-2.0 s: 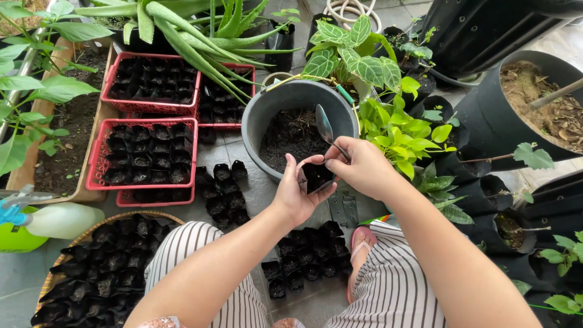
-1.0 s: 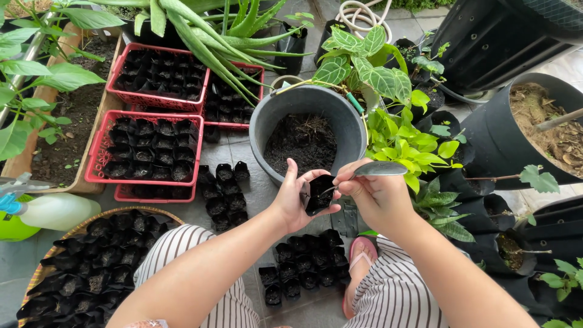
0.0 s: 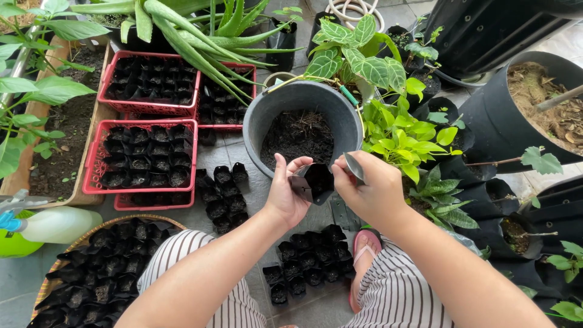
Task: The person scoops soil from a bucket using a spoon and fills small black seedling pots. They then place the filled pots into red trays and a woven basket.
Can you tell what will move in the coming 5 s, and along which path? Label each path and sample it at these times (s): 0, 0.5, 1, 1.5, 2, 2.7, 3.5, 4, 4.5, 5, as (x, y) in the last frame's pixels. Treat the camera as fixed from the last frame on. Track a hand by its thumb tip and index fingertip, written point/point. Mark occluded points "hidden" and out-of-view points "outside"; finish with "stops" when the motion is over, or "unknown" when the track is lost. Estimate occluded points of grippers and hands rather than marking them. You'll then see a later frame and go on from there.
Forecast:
metal spoon: (352, 169) (344, 181) (340, 186) (347, 183) (356, 183) (331, 179) (352, 187) (338, 195) (350, 199) (352, 188)
small black seedling pot: (314, 183) (313, 192) (310, 196) (313, 192) (310, 191) (305, 187) (308, 185) (307, 186) (312, 203) (315, 202)
left hand: (272, 154)/(308, 161) (274, 153)/(323, 167) (279, 151)/(324, 172) (289, 152)/(320, 170) (278, 149)/(316, 167) (283, 154)/(313, 166) (269, 152)/(314, 166) (271, 153)/(316, 167) (282, 153)/(329, 177) (284, 152)/(334, 175)
right hand: (335, 164)/(341, 169) (327, 168)/(329, 171) (317, 182)/(319, 184) (326, 175)/(330, 178) (324, 182)/(329, 184) (314, 181)/(315, 184) (328, 189)/(330, 191) (346, 193)/(327, 195) (319, 195)/(325, 198) (321, 188)/(324, 186)

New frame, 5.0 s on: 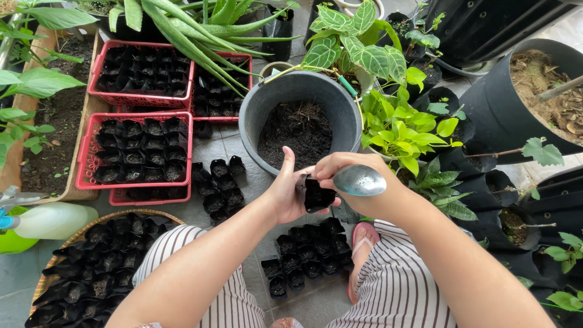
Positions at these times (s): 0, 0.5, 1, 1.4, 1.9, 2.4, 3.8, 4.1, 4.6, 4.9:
metal spoon: (353, 181) (337, 180) (340, 174) (333, 172) (343, 166) (350, 160) (331, 175) (331, 168) (326, 175) (341, 167)
small black seedling pot: (314, 194) (314, 191) (309, 185) (308, 182) (309, 178) (309, 177) (307, 175) (303, 179) stops
left hand: (282, 144)/(333, 166) (277, 143)/(330, 165) (278, 142)/(317, 162) (276, 142)/(312, 159) (269, 142)/(307, 154) (262, 144)/(308, 154) (268, 145)/(315, 163) (267, 144)/(317, 161) (271, 146)/(317, 163) (265, 144)/(312, 158)
right hand: (320, 181)/(323, 179) (321, 176)/(320, 174) (318, 172)/(320, 173) (320, 165)/(315, 168) (327, 161)/(327, 165) (327, 155)/(331, 162) (317, 175)/(319, 177) (311, 176)/(315, 175) (306, 175)/(316, 173) (318, 166)/(326, 166)

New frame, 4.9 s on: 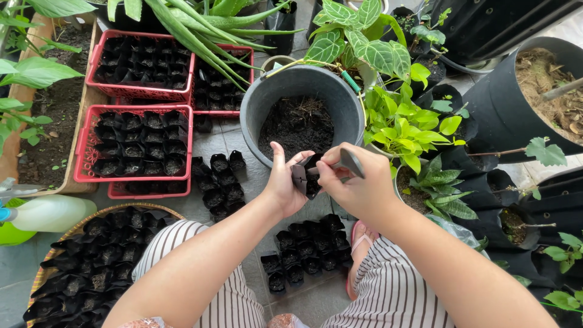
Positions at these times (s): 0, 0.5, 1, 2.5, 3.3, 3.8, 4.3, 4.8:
metal spoon: (344, 164) (345, 170) (339, 161) (334, 176) (334, 153) (353, 140) (333, 158) (259, 144)
small black seedling pot: (306, 178) (311, 179) (310, 175) (306, 174) (313, 175) (328, 167) (322, 178) (245, 155)
left hand: (267, 140)/(315, 155) (270, 138)/(318, 157) (275, 140)/(310, 155) (267, 140)/(314, 157) (270, 148)/(311, 156) (329, 171)/(312, 171) (308, 185)/(307, 182) (228, 156)/(227, 151)
right hand: (322, 164)/(329, 164) (314, 166)/(318, 164) (329, 156)/(325, 155) (315, 185)/(316, 184) (333, 176)/(332, 173) (355, 164)/(350, 162) (340, 178)/(337, 171) (266, 159)/(265, 154)

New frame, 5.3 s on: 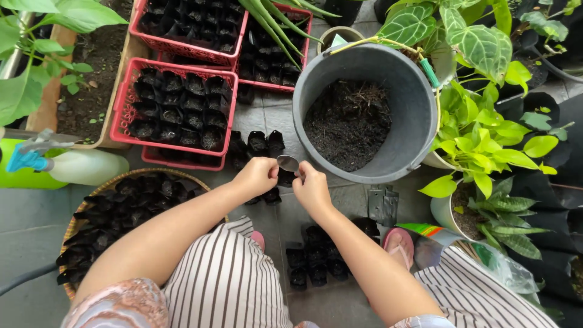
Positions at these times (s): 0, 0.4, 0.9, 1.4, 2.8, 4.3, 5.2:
metal spoon: (293, 169) (288, 169) (286, 166) (282, 164) (285, 174) (296, 182) (313, 206)
small black seedling pot: (285, 177) (285, 171) (277, 161) (274, 160) (271, 162) (284, 165) (284, 165)
small black seedling pot: (312, 235) (312, 235) (312, 235) (312, 235) (312, 235) (312, 235) (305, 224)
left hand: (273, 180)/(272, 179) (275, 183)/(280, 183) (268, 172)/(271, 172) (264, 170)/(267, 167) (254, 176)/(264, 170) (263, 162)/(261, 161) (294, 226)/(290, 219)
right hand: (299, 181)/(297, 177) (296, 176)/(292, 174) (289, 172)/(288, 171) (282, 171)/(283, 169) (283, 181)/(289, 178) (294, 195)/(298, 193) (311, 217)/(311, 216)

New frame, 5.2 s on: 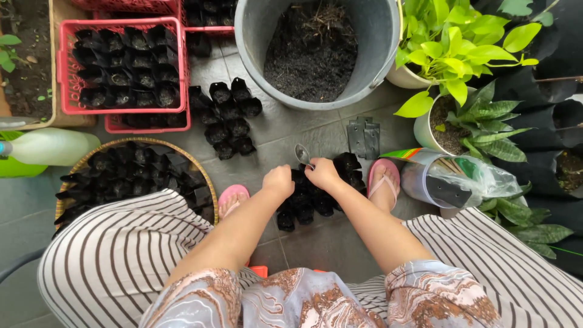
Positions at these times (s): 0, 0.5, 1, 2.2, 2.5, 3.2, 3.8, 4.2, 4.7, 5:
metal spoon: (306, 160) (312, 161) (346, 134) (414, 75) (393, 78) (412, 82) (383, 103) (426, 107) (424, 115) (410, 118)
small black seedling pot: (299, 178) (299, 179) (341, 197) (377, 138) (363, 117) (355, 119) stops
left hand: (289, 182)/(285, 176) (284, 170)/(287, 170) (316, 155)/(309, 156) (330, 65)/(385, 90) (328, 64)/(374, 79) (323, 73)/(365, 88) (327, 74)/(361, 98) (322, 72)/(365, 96) (333, 76)/(364, 96) (331, 82)/(359, 93)
right hand: (306, 172)/(306, 170) (308, 175)/(315, 171) (347, 153)/(359, 157) (406, 109)/(416, 124) (388, 104)/(392, 107) (385, 95)/(388, 94) (366, 111)/(367, 113) (385, 105)/(397, 105) (382, 103)/(386, 101) (375, 108)/(370, 107)

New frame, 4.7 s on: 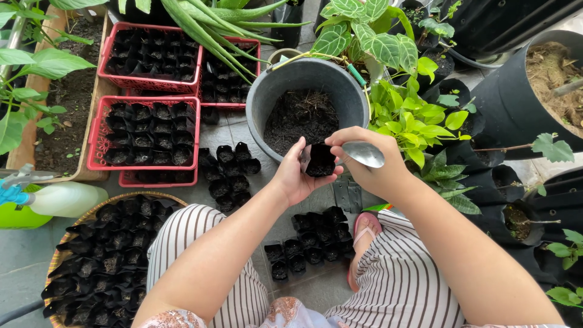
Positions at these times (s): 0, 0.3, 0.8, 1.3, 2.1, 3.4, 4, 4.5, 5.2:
metal spoon: (355, 153) (347, 154) (349, 148) (339, 143) (361, 123) (358, 132) (353, 156) (346, 154) (354, 152)
left hand: (303, 134)/(325, 147) (301, 137)/(322, 146) (300, 136)/(327, 136) (295, 137)/(320, 133) (292, 134)/(318, 129) (302, 138)/(327, 131) (303, 138)/(328, 131) (307, 139)/(333, 134) (311, 142)/(335, 142)
right hand: (332, 146)/(333, 145) (327, 148)/(324, 148) (337, 141)/(331, 140) (329, 141)/(327, 143) (344, 132)/(344, 132) (336, 143)/(335, 148) (336, 157)/(337, 163) (335, 155)/(333, 160) (331, 149)/(331, 152)

